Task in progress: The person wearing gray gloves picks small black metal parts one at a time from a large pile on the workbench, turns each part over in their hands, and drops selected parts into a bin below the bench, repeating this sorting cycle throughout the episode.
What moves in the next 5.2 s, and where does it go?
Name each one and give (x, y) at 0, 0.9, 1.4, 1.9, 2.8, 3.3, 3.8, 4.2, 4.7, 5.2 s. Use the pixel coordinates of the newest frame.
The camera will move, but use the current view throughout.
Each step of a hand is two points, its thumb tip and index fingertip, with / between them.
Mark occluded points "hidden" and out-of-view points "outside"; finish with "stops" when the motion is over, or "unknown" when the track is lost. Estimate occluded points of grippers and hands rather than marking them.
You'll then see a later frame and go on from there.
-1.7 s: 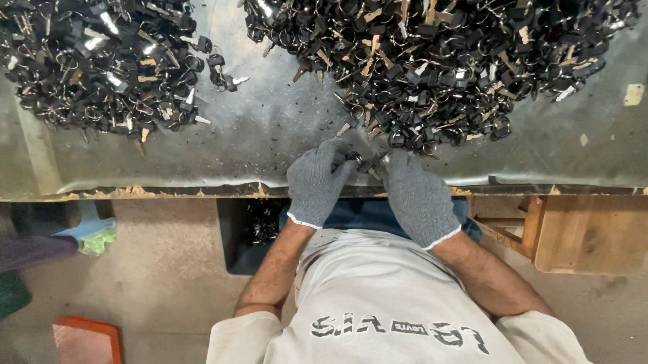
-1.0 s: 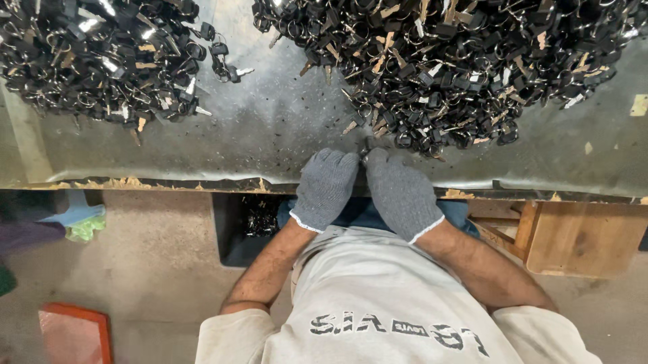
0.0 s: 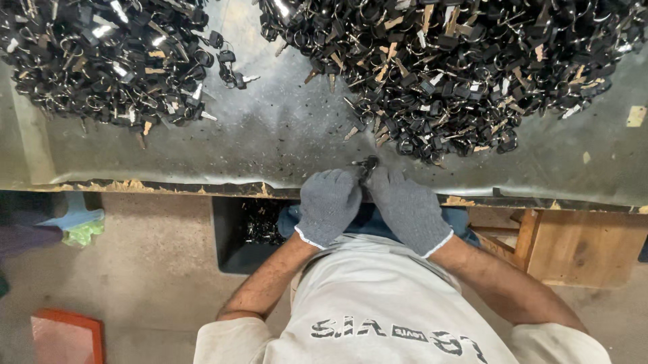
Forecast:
black-headed keys on a ring: (368, 166) (223, 63) stops
black-headed keys on a ring: (360, 124) (365, 141) (362, 150) (363, 150) (361, 144) (360, 141) (356, 145) (359, 146) (362, 150) (366, 159)
small metal trimming blade: hidden (380, 170) (376, 163) (373, 156) (366, 160) (368, 158) (368, 154) (370, 157) (372, 162) (374, 166)
left hand: (357, 186)/(353, 180) (366, 148)/(361, 134) (351, 167)/(353, 156) (354, 169)/(353, 159) (351, 166)/(352, 155) (353, 159)/(352, 137) (351, 167)/(354, 153) (349, 171)/(353, 147) (354, 171)/(353, 160) (359, 179)/(352, 178)
right hand: (379, 185)/(388, 177) (378, 180)/(382, 144) (379, 163)/(386, 157) (373, 173)/(386, 160) (364, 172)/(377, 162) (370, 171)/(383, 157) (363, 171)/(372, 161) (374, 175)/(379, 166) (375, 174)/(392, 148) (369, 182)/(379, 166)

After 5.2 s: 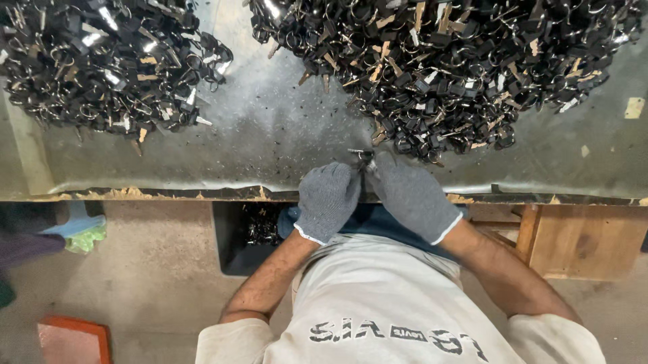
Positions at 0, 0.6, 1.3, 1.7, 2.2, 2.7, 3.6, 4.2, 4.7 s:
black-headed keys on a ring: hidden (362, 102) (366, 159) (356, 150) (362, 153) (364, 153) (357, 148) (358, 154) (360, 162)
small metal trimming blade: (372, 165) (372, 161) (378, 174) (368, 182) (361, 168) (365, 163) (372, 152) (366, 169) (362, 192)
left hand: (358, 179)/(350, 178) (357, 103)/(354, 89) (357, 172)/(355, 153) (351, 168)/(346, 140) (347, 172)/(347, 160) (350, 176)/(349, 166) (349, 174)/(346, 153) (351, 179)/(345, 180) (345, 166)/(359, 141)
right hand: (367, 182)/(377, 165) (372, 176)/(381, 152) (377, 186)/(384, 148) (369, 194)/(380, 180) (361, 184)/(376, 162) (376, 169)/(387, 167) (365, 164)/(376, 150) (364, 182)/(372, 152) (364, 204)/(368, 185)

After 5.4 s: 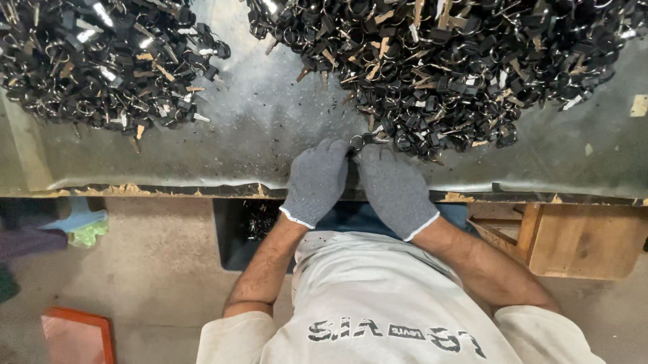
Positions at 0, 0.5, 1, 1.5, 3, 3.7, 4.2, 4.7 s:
black-headed keys on a ring: (361, 143) (365, 143) (360, 138) (354, 144) (202, 101) stops
black-headed keys on a ring: hidden hidden hidden hidden (382, 152) (361, 148) stops
small metal trimming blade: hidden hidden (363, 148) (370, 142) hidden (366, 160) (372, 160) (364, 156)
left hand: (342, 162)/(344, 148) (347, 162)/(348, 150) (347, 159)/(345, 139) (345, 160)/(346, 140) (373, 160)/(376, 143) (345, 165)/(347, 149) (345, 164)/(347, 143) (348, 162)/(349, 152)
right hand: (363, 164)/(372, 157) (367, 162)/(374, 159) (364, 164)/(375, 154) (361, 159)/(371, 145) (384, 187)/(387, 169) (366, 175)/(377, 147) (371, 170)/(386, 139) (374, 160)/(381, 133)

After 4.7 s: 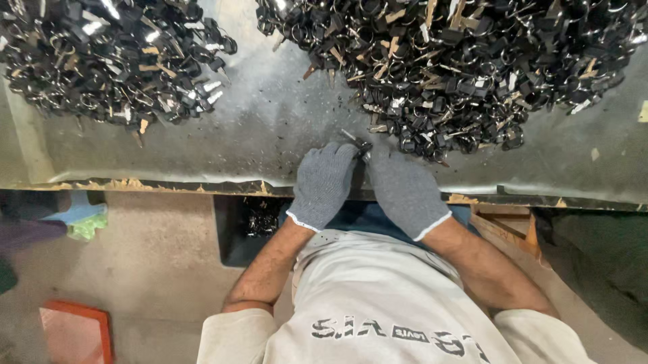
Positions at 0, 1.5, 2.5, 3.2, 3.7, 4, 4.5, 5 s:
black-headed keys on a ring: (360, 147) (366, 148) (352, 149) (357, 147) (358, 142) (358, 146) (361, 160) hidden
small metal trimming blade: (368, 156) hidden hidden hidden hidden (362, 167) (367, 169) (370, 167)
left hand: (352, 161)/(353, 151) (361, 173)/(351, 173) (347, 165)/(346, 156) (348, 169)/(350, 155) (349, 171)/(358, 151) (346, 171)/(344, 162) (356, 179)/(348, 180) (372, 134)/(374, 116)
right hand: (378, 160)/(386, 133) (385, 163)/(395, 137) (364, 169)/(371, 138) (374, 162)/(376, 155) (371, 170)/(375, 149) (370, 174)/(377, 151) (356, 185)/(365, 171) (377, 183)/(384, 157)

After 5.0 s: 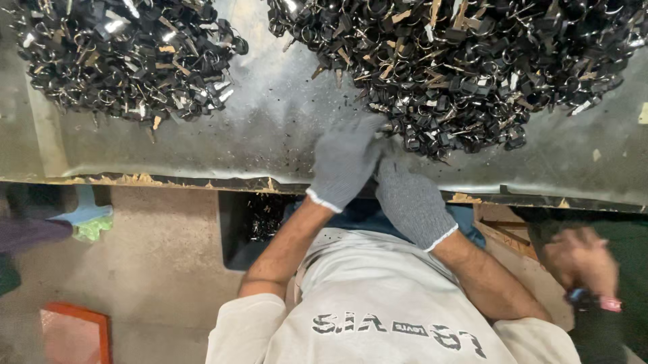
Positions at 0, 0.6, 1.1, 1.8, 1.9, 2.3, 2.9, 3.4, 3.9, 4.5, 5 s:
black-headed keys on a ring: (386, 131) (366, 144) (377, 141) (373, 144) (371, 141) (373, 140) (373, 142) (373, 139) (369, 144) (372, 138) (374, 143)
left hand: (377, 135)/(379, 117) (358, 162)/(356, 146) (359, 165)/(364, 150) (358, 162)/(361, 148) (355, 163)/(355, 140) (356, 163)/(363, 144) (353, 163)/(354, 148) (355, 166)/(366, 146) (363, 177)/(361, 154) (357, 156)/(355, 143) (357, 159)/(360, 149)
right hand: (381, 184)/(388, 159) (376, 176)/(388, 145) (379, 165)/(385, 163) (383, 160)/(392, 138) (377, 162)/(386, 145) (371, 175)/(381, 164) (385, 174)/(392, 166) (368, 179)/(376, 168) (379, 172)/(387, 141) (379, 174)/(389, 148) (380, 160)/(393, 157)

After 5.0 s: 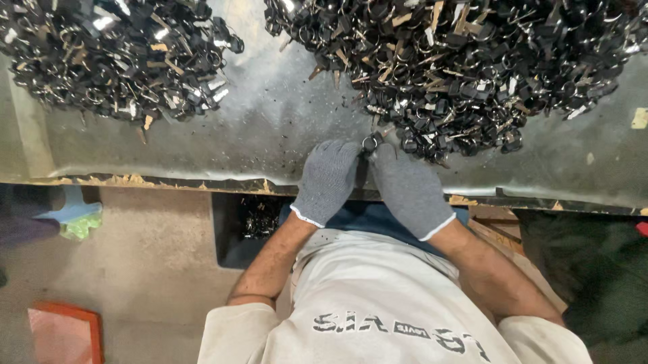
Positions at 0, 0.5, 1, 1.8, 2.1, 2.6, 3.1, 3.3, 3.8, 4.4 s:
black-headed keys on a ring: hidden hidden hidden (373, 118) (374, 159) (365, 147) (371, 145) (367, 154) (362, 145) (368, 150)
small metal trimming blade: hidden hidden hidden (375, 166) (374, 164) (371, 162) (374, 158) (375, 156) (377, 152) (374, 163)
left hand: (353, 160)/(357, 150) (352, 164)/(364, 142) (357, 171)/(353, 166) (369, 125)/(361, 117) (364, 169)/(349, 144) (351, 166)/(352, 152) (354, 169)/(358, 155) (356, 169)/(359, 154) (353, 167)/(355, 148) (358, 175)/(350, 174)
right hand: (376, 161)/(389, 157) (369, 172)/(377, 141) (377, 170)/(384, 163) (370, 176)/(379, 132) (369, 204)/(378, 196) (371, 174)/(380, 141) (376, 172)/(383, 147) (377, 169)/(382, 149) (373, 167)/(385, 151) (373, 177)/(382, 153)

